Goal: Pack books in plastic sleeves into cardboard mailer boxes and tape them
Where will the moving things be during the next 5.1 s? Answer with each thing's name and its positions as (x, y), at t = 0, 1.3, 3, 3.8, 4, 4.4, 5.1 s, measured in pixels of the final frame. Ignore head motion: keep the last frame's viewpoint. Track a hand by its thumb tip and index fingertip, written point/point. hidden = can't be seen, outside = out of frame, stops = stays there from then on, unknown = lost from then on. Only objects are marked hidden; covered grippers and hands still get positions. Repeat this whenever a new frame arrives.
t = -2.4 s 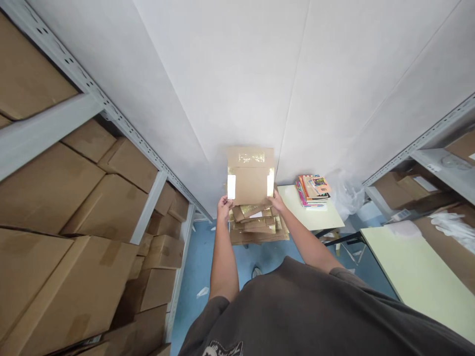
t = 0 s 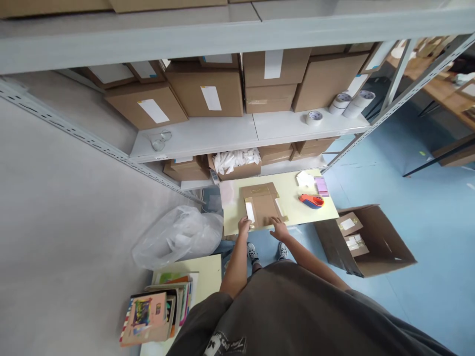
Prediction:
small cardboard mailer box: (262, 205) (269, 202) (272, 201) (269, 206) (270, 205) (272, 199) (271, 198)
left hand: (253, 219)/(251, 216) (259, 206)/(249, 198) (260, 198)/(257, 194) (259, 199)/(253, 195) (259, 199)/(254, 195) (260, 196)/(252, 192) (260, 192)/(252, 190)
right hand: (271, 232)/(267, 218) (289, 196)/(286, 190) unknown

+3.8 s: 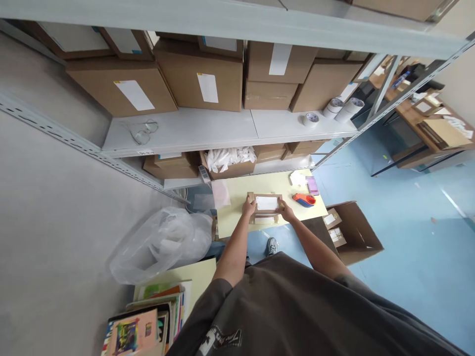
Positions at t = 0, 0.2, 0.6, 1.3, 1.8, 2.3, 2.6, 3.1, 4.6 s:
small cardboard mailer box: (266, 206) (267, 204) (269, 199) (267, 198) (270, 198) (272, 199) stops
orange and blue tape dispenser: (304, 200) (304, 200) (304, 200) (302, 195) (302, 190) (280, 193) (284, 193) (281, 193) (280, 191)
left hand: (256, 199)/(250, 195) (256, 199)/(250, 195) (257, 195)/(248, 191) (257, 192)/(248, 189) (260, 192)/(250, 191) (260, 192)/(254, 190) (261, 192)/(254, 190) (271, 185)/(270, 189) (259, 196)/(249, 192)
right hand: (277, 208)/(278, 198) (279, 207)/(279, 197) (287, 200)/(287, 191) (306, 203)/(304, 196) (304, 193)/(303, 192) (283, 194)/(281, 194) (286, 196)/(284, 195) (284, 195)/(283, 195) (280, 191)/(286, 191)

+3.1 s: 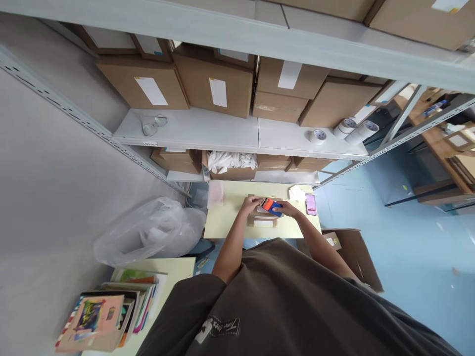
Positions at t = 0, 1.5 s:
left hand: (263, 196)/(263, 200) (251, 204)/(243, 199)

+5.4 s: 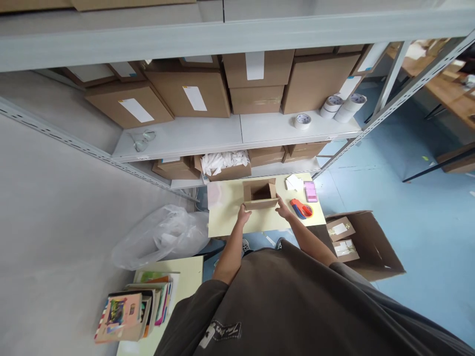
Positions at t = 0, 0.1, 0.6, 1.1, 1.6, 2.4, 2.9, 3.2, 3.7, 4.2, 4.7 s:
pink book in plastic sleeve: (215, 195) (215, 195) (215, 195) (215, 195) (215, 195) (215, 195) (215, 195) (215, 195) (218, 195) (210, 196) (229, 189)
left hand: (251, 211)/(247, 200) (252, 214)/(248, 203) (258, 201)/(262, 196) (257, 213)/(250, 198) (255, 207)/(252, 207) (255, 208)/(253, 207) (255, 214)/(252, 205) (238, 207)/(239, 199) unknown

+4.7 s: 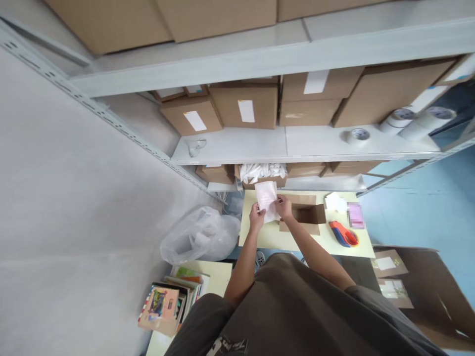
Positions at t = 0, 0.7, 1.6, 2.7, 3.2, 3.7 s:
pink book in plastic sleeve: (267, 200) (300, 215) (300, 215) hidden hidden hidden
small cardboard mailer box: (304, 215) (299, 214) (298, 212) (293, 209) (290, 215) (286, 209)
left hand: (266, 209)/(261, 204) (290, 219)/(291, 221) (287, 232)/(289, 220) (281, 217)/(282, 194) (283, 219)/(282, 207) (284, 216)/(279, 203)
right hand: (277, 202)/(275, 196) (307, 202)/(304, 193) (313, 229)/(312, 218) (302, 219)/(313, 207) (302, 219)/(302, 208) (343, 230)/(342, 221)

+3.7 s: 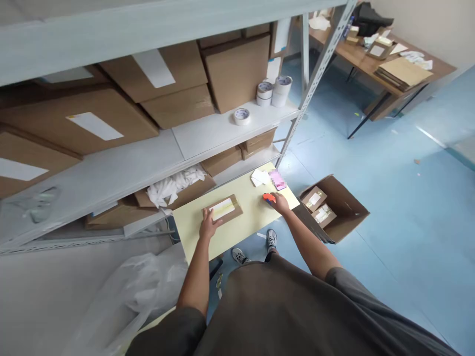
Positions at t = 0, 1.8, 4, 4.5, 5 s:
small cardboard mailer box: (223, 210) (231, 219) (231, 224) (231, 224) hidden
orange and blue tape dispenser: (270, 199) (241, 210) (243, 208) (244, 209) (239, 212)
left hand: (221, 218)/(212, 208) (226, 222)/(221, 215) unknown
right hand: (272, 201)/(269, 193) (237, 219)/(241, 214) (238, 218)/(246, 211) (238, 219)/(244, 211) (233, 219)/(242, 211)

